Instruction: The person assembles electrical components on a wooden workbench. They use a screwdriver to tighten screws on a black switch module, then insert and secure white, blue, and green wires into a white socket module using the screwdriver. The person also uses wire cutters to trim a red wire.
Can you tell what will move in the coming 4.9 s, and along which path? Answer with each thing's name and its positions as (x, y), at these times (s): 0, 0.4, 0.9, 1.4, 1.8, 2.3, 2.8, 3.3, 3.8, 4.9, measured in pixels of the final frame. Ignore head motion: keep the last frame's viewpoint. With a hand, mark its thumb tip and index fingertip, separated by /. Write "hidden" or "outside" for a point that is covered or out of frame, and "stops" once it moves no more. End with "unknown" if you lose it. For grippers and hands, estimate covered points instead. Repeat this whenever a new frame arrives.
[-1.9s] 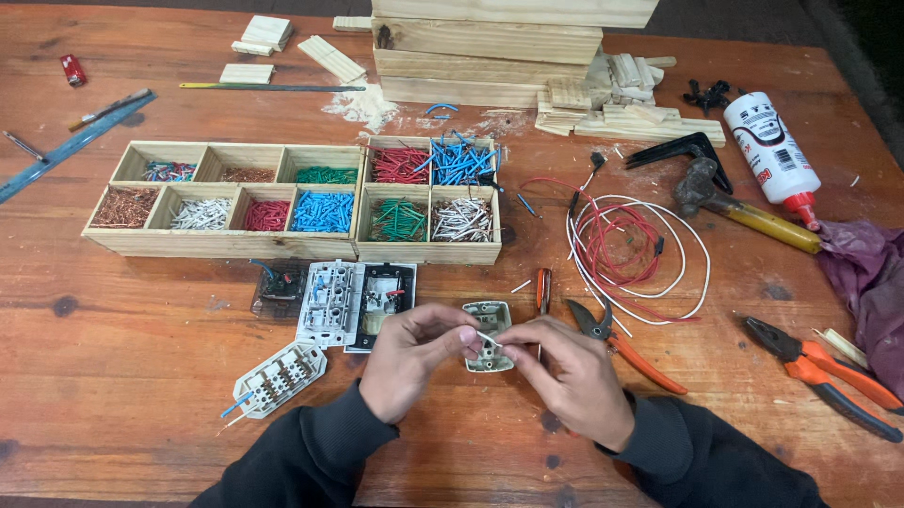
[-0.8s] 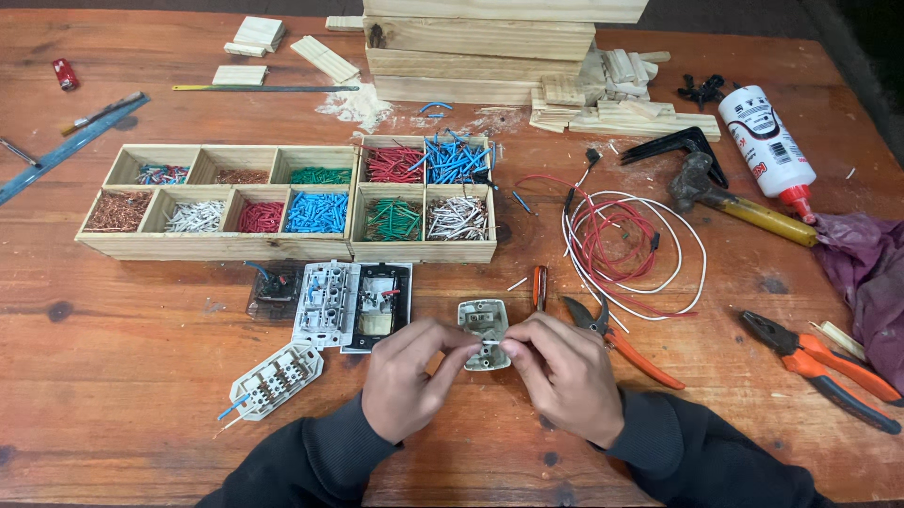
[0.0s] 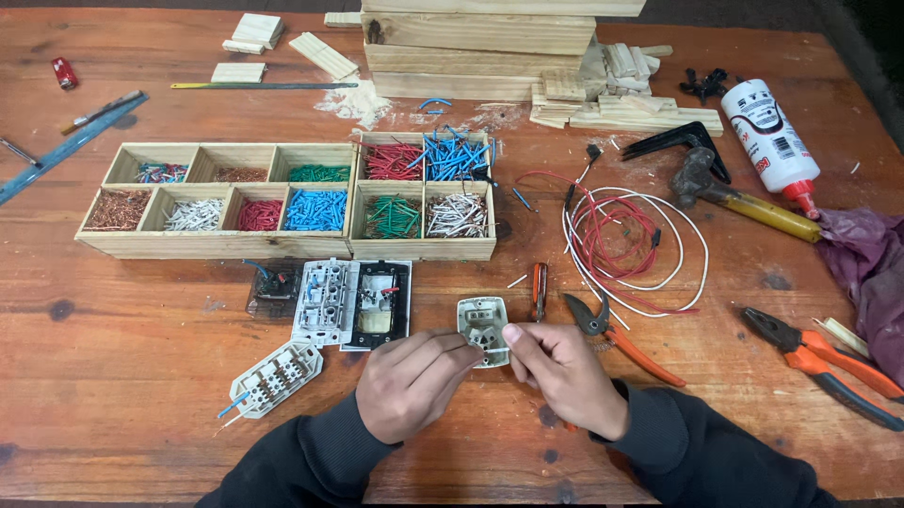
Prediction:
short white wire: (496, 349) (488, 343) (492, 362) (497, 380) (499, 358) (503, 367) (498, 349) (497, 344) (502, 297) (505, 298)
left hand: (472, 357)/(477, 352) (477, 349)/(476, 346) (478, 357)/(483, 361) (482, 381)/(486, 387) (491, 378)/(486, 360) (489, 378)/(485, 374) (497, 378)/(490, 369) (490, 367)/(493, 363) (493, 373)/(471, 285) (491, 370)/(482, 302)
right hand: (508, 330)/(520, 378) (499, 344)/(495, 342) (499, 354)/(494, 361) (495, 374)/(493, 385) (502, 351)/(496, 359) (499, 374)/(494, 371) (501, 352)/(488, 355) (497, 344)/(491, 349) (497, 304)/(496, 312) (502, 308)/(501, 308)

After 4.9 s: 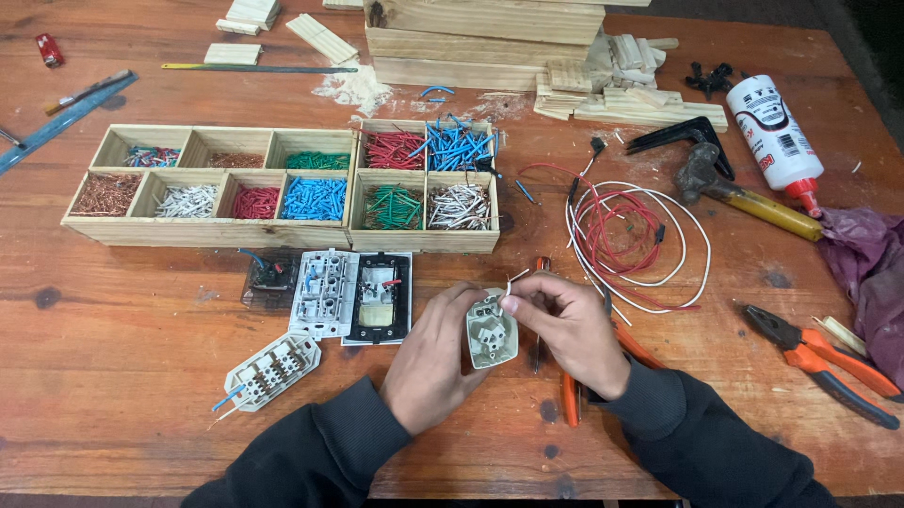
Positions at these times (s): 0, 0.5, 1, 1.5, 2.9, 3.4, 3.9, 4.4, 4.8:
short white wire: (508, 292) (508, 291) (505, 293) (504, 306) (501, 313) (500, 312) (504, 319) (511, 316) (512, 315)
right hand: (506, 302)/(504, 302) (504, 303)/(505, 304) (500, 304)/(505, 309) (497, 314)/(501, 307) (495, 319)/(500, 299) (498, 329)/(493, 309) (496, 327)/(491, 302) stops

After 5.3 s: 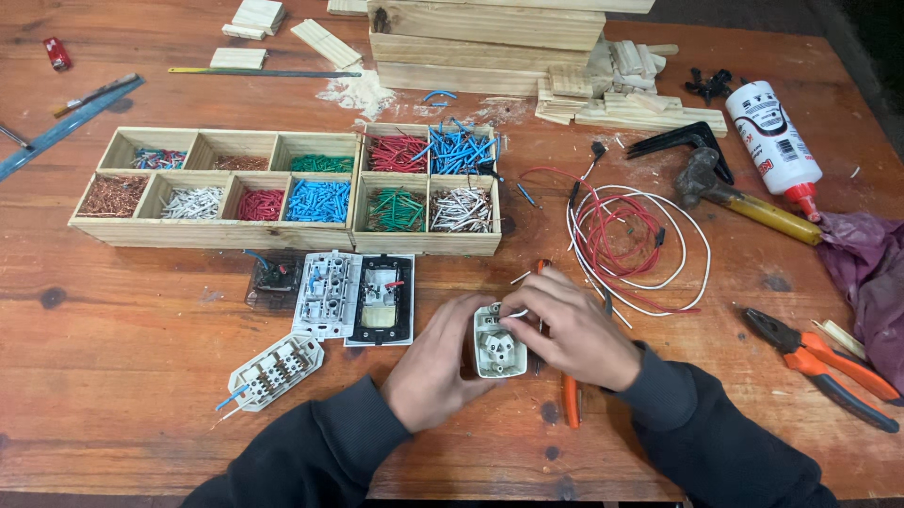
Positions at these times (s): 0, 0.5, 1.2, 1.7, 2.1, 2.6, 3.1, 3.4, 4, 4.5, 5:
short white wire: (516, 313) (509, 294) (495, 293) stops
short blue wire: hidden hidden hidden hidden hidden hidden (418, 155) (436, 196) (488, 318) (504, 333) (512, 315)
left hand: (505, 377)/(494, 303) (508, 388)/(494, 302) (501, 380)/(482, 295) (502, 384)/(482, 290) (493, 345)/(470, 284) (478, 329)/(466, 286) (473, 325)/(464, 284) (463, 319)/(455, 276) (472, 326)/(474, 318) (485, 340)/(486, 349) (497, 379)/(481, 286)
right hand: (502, 320)/(508, 314) (504, 314)/(504, 279) (509, 357)/(506, 295) (504, 284)/(506, 268) (482, 217)/(487, 209) (442, 159)/(443, 152) (433, 146)/(435, 148) (448, 168)/(452, 157) (503, 321)/(506, 311) (502, 339)/(498, 334) (505, 321)/(509, 313)

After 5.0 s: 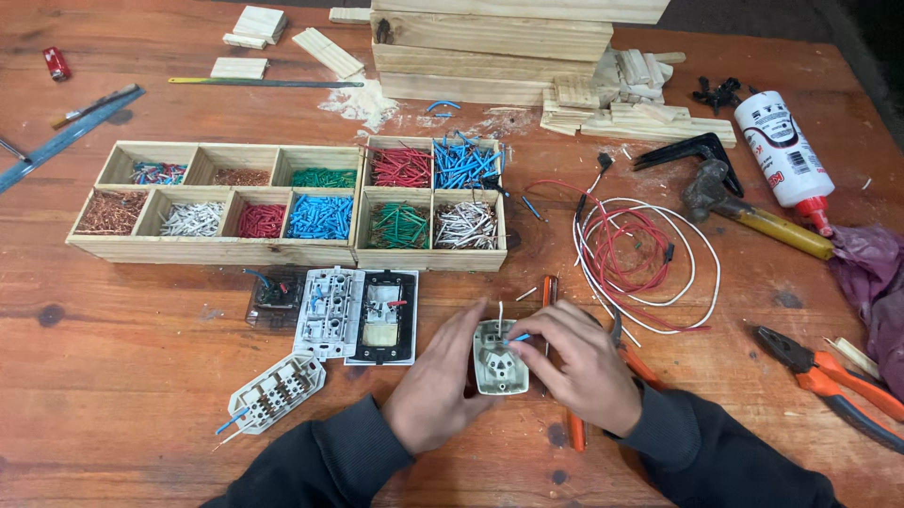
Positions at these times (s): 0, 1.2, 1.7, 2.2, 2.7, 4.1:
short blue wire: (518, 339) (513, 343) (501, 342) hidden hidden (503, 352)
left hand: (501, 401)/(486, 306) (498, 395)/(491, 323) stops
right hand: (511, 346)/(514, 337) (508, 350)/(509, 342) (516, 351)/(505, 337) (521, 346)/(504, 330) (505, 342)/(502, 332) (497, 350)/(518, 357)

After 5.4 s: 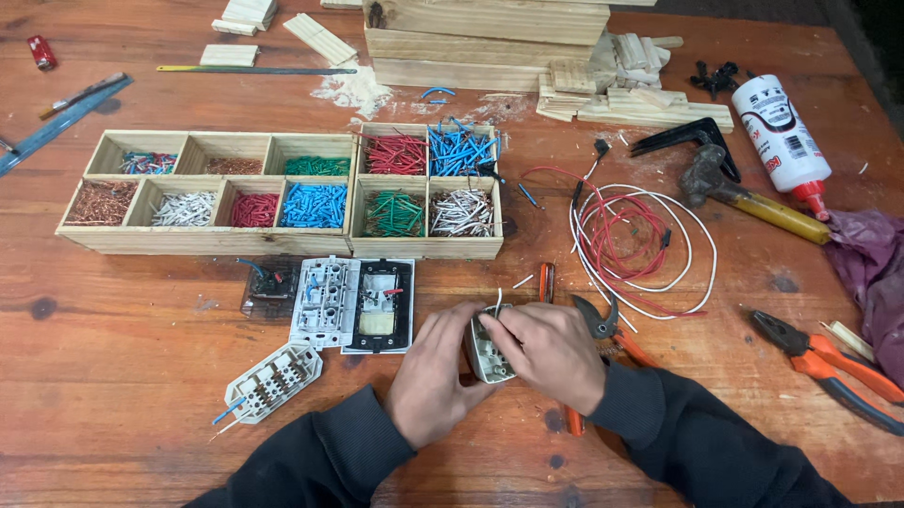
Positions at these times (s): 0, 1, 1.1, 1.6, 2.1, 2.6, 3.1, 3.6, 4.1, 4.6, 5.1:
short blue wire: (484, 325) (481, 316) (483, 312) (483, 305) (483, 302) (472, 306) stops
left hand: (498, 378)/(481, 308) (498, 379)/(475, 300) (503, 383)/(477, 304) (501, 385)/(478, 305) (501, 387)/(473, 294) (498, 383)/(459, 287) (486, 375)/(450, 290) (472, 358)/(448, 293) (457, 349)/(443, 292) stops
right hand: (484, 320)/(518, 340) (488, 322)/(487, 318) (483, 320)/(494, 326) (484, 313)/(487, 306) (485, 313)/(495, 310) (510, 371)/(513, 315) (509, 374)/(514, 309) (498, 321)/(504, 281) (412, 225)/(416, 222) (383, 232)/(389, 225) (383, 200)/(386, 198)

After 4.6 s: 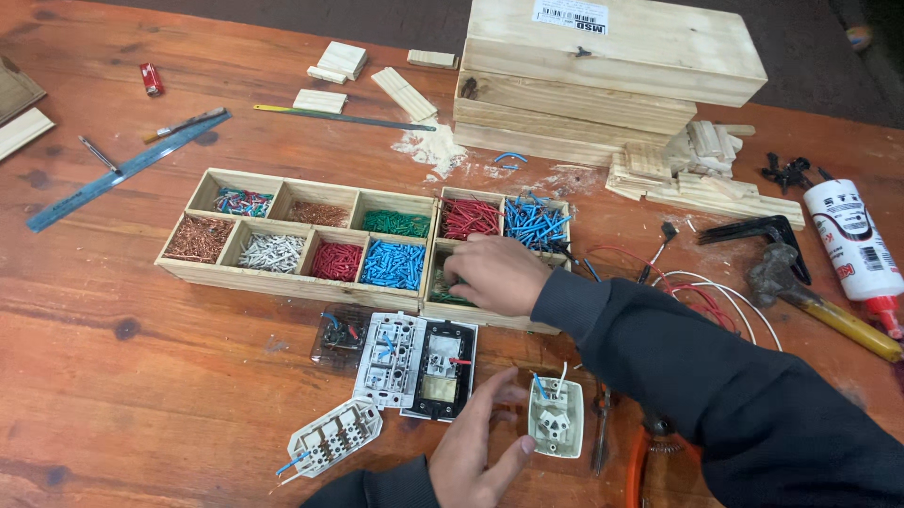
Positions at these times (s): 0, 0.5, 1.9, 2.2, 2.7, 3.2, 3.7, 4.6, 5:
short green wire: hidden (468, 273) (581, 458) (574, 459) (579, 453) (585, 444) (596, 441) (587, 453) (584, 449)
left hand: (529, 432)/(513, 367) (528, 441)/(515, 373) (572, 465)/(569, 452) (559, 457)/(563, 452) (562, 461)/(556, 456) (567, 457)/(561, 462) (566, 469)/(529, 353) (575, 473)/(547, 396) (574, 473)/(548, 393)
right hand: (451, 292)/(456, 286) (462, 268)/(464, 266) (592, 468)/(591, 457) (589, 468)/(588, 459) (598, 457)/(595, 449) (587, 451)/(576, 447) (607, 450)/(596, 443) (602, 465)/(596, 447) (599, 464)/(593, 443)

